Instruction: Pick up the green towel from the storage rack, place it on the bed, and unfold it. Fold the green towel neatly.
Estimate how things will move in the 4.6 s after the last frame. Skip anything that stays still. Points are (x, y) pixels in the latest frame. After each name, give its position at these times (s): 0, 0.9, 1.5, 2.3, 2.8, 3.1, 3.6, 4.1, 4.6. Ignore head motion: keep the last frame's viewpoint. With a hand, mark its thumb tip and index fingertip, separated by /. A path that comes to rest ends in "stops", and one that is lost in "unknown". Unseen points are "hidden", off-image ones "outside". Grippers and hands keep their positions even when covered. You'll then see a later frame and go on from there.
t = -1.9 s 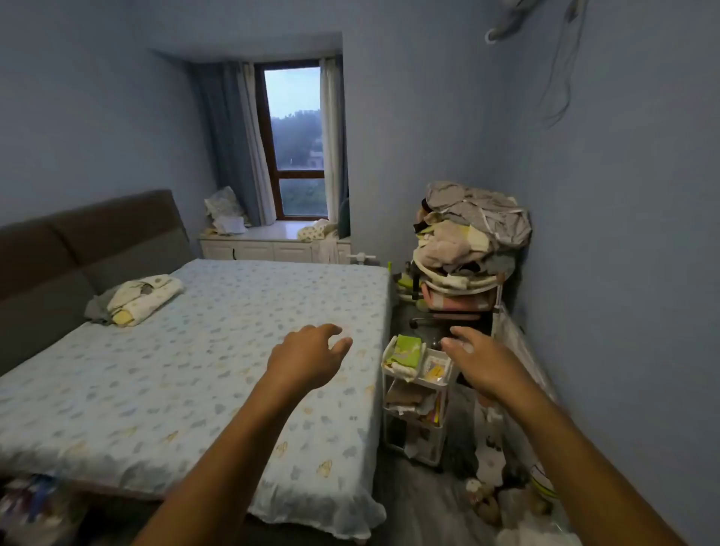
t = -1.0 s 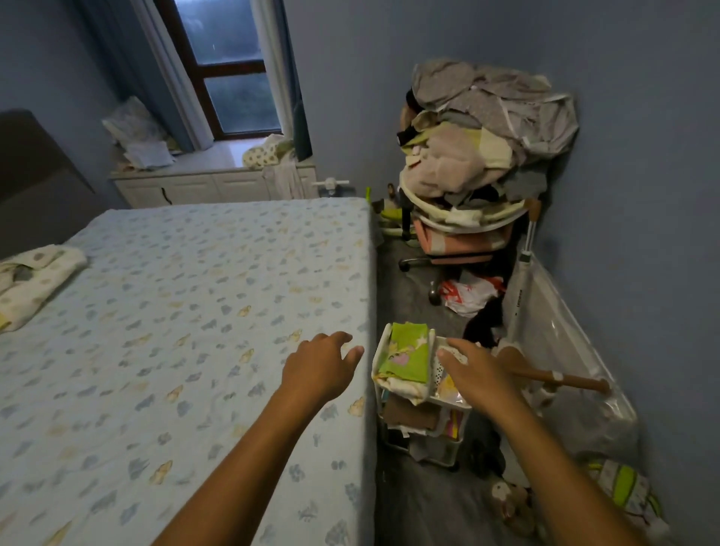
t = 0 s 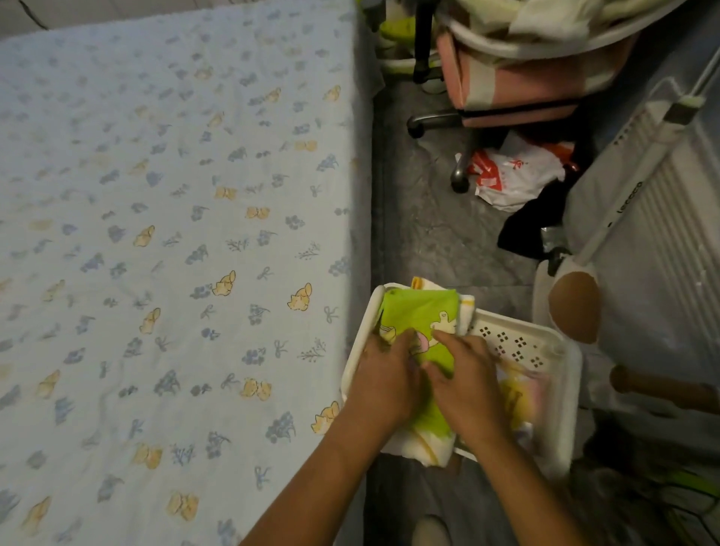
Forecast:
green towel: (420, 349) (86, 437) outside outside outside outside outside outside outside
left hand: (416, 358)/(411, 330) (57, 410)/(132, 368) outside outside outside outside outside outside outside
right hand: (424, 361)/(432, 328) (77, 461)/outside outside outside outside outside outside outside outside

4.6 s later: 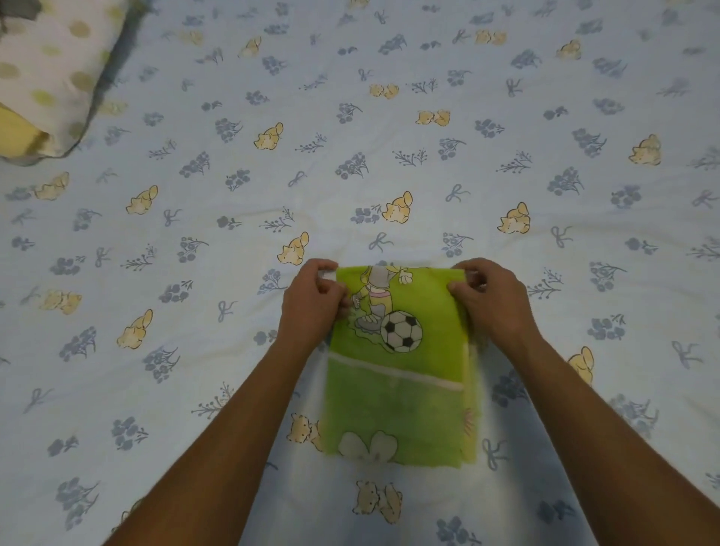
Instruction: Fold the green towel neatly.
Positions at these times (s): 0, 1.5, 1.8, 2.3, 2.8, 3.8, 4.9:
green towel: (399, 362) (403, 321) (404, 321) (404, 325) (403, 411) (404, 458) (715, 314)
left hand: (341, 283)/(339, 270) (358, 193)/(363, 193) (345, 229)/(342, 184) (361, 428)/(358, 417) outside (352, 314)/(369, 313) (397, 241)/(382, 228)
right hand: (453, 279)/(455, 268) (436, 212)/(427, 206) (446, 216)/(470, 163) (441, 414)/(460, 434) outside (456, 291)/(430, 315) (560, 232)/(561, 216)

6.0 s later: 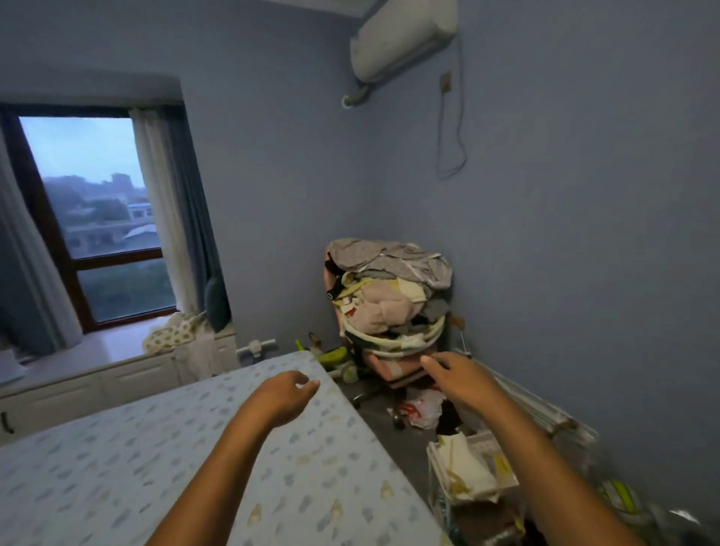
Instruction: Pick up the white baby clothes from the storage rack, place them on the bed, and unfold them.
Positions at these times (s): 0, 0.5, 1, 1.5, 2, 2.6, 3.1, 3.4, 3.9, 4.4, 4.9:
white baby bodysuit with yellow trim: (465, 465) (465, 465) (465, 465) (465, 465) (465, 466) (455, 420) (380, 529) outside outside outside outside
left hand: (319, 377)/(308, 380) (483, 348)/(466, 355) (483, 365)/(470, 369) (467, 423)/(453, 428) (470, 462)/(445, 454) (458, 419)/(436, 407) (367, 522)/(351, 509) outside outside outside outside
right hand: (421, 355)/(426, 360) (569, 333)/(561, 336) (539, 355)/(535, 363) (482, 411)/(480, 412) (468, 465)/(463, 445) (461, 423)/(448, 398) (384, 522)/(360, 485) outside outside outside outside

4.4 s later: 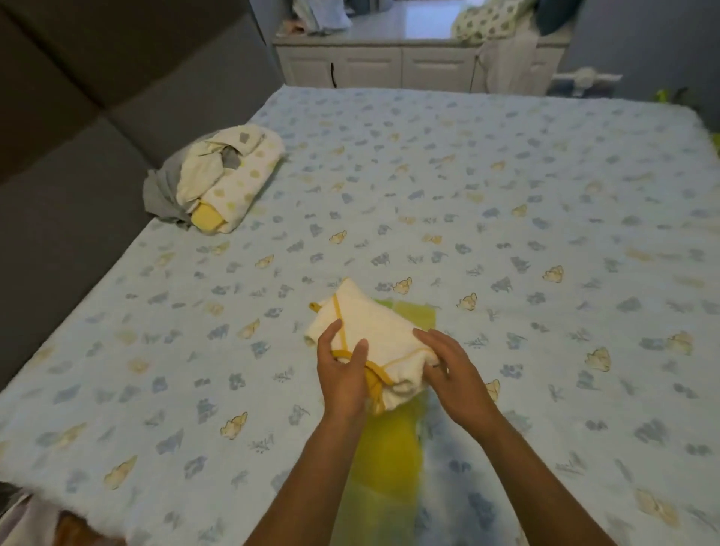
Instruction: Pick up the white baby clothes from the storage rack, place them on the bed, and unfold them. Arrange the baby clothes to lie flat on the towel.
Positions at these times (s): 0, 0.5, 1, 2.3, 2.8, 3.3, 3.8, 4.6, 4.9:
white baby bodysuit with yellow trim: (374, 341) (391, 352) (395, 352) (393, 336) (393, 328) (393, 324) (389, 339) (393, 344) (390, 349)
left hand: (362, 340)/(343, 322) (385, 360)/(373, 344) (363, 331)/(371, 322) (346, 278)/(344, 285) (335, 288)/(333, 297) (365, 359)/(369, 348) (342, 364)/(355, 345) (388, 354)/(388, 336) (331, 307)/(329, 318)
right hand: (424, 363)/(416, 334) (435, 349)/(421, 337) (435, 346)/(426, 331) (423, 304)/(426, 318) (467, 314)/(462, 316) (392, 360)/(391, 341) (370, 374)/(379, 356) (448, 344)/(447, 346) (489, 353)/(489, 356)

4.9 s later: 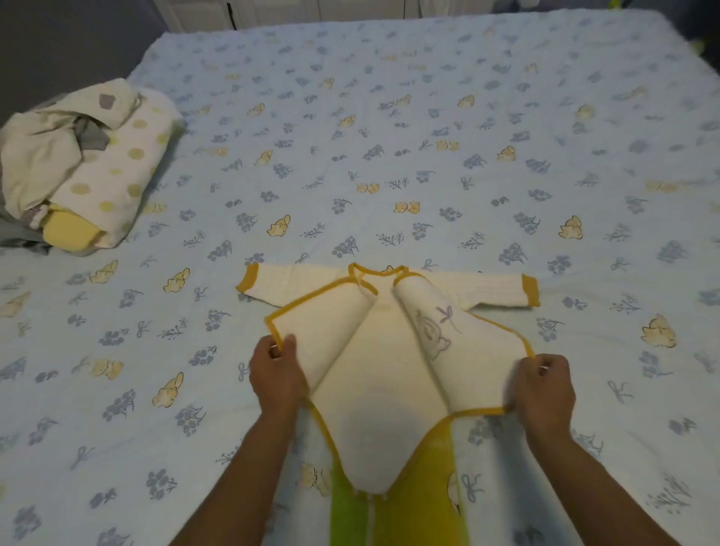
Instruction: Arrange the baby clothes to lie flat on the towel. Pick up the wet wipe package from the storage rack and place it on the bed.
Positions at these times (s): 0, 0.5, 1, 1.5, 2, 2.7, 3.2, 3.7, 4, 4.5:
white baby bodysuit with yellow trim: (380, 366) (379, 366) (403, 373) stops
left hand: (287, 336)/(289, 352) (271, 364)/(244, 365) (369, 144)/(342, 138) unknown
right hand: (532, 361)/(531, 363) (520, 373)/(544, 376) outside/(681, 120) unknown

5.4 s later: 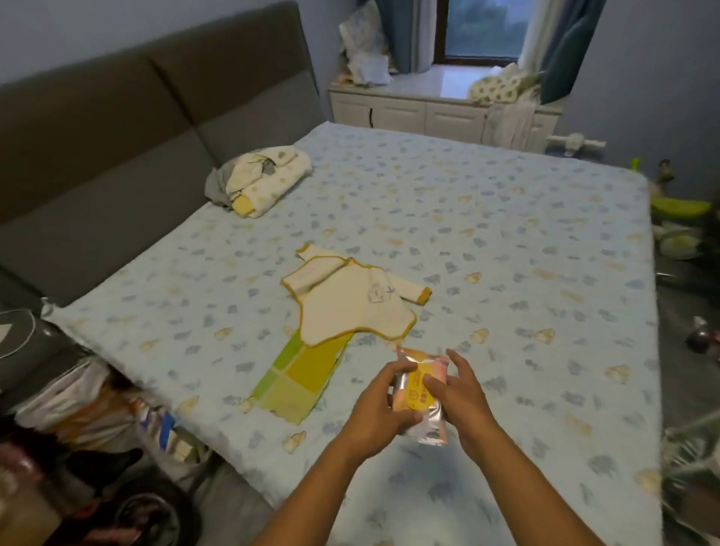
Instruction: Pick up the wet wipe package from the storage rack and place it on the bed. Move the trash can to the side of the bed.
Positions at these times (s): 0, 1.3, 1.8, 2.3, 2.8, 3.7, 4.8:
wet wipe package: (420, 393) (388, 368) (390, 367) (391, 366) (388, 369) (384, 360) hidden
left hand: (421, 414)/(418, 367) (379, 371)/(380, 371) (383, 376)/(387, 371) (388, 363)/(384, 366) (398, 348)/(396, 351) (377, 336)/(379, 335) (1, 473)/(11, 479)
right hand: (427, 381)/(446, 350) (381, 378)/(411, 362) (380, 375)/(410, 360) (381, 377)/(411, 362) (385, 377)/(407, 355) (399, 345)/(409, 343) (50, 431)/(76, 417)

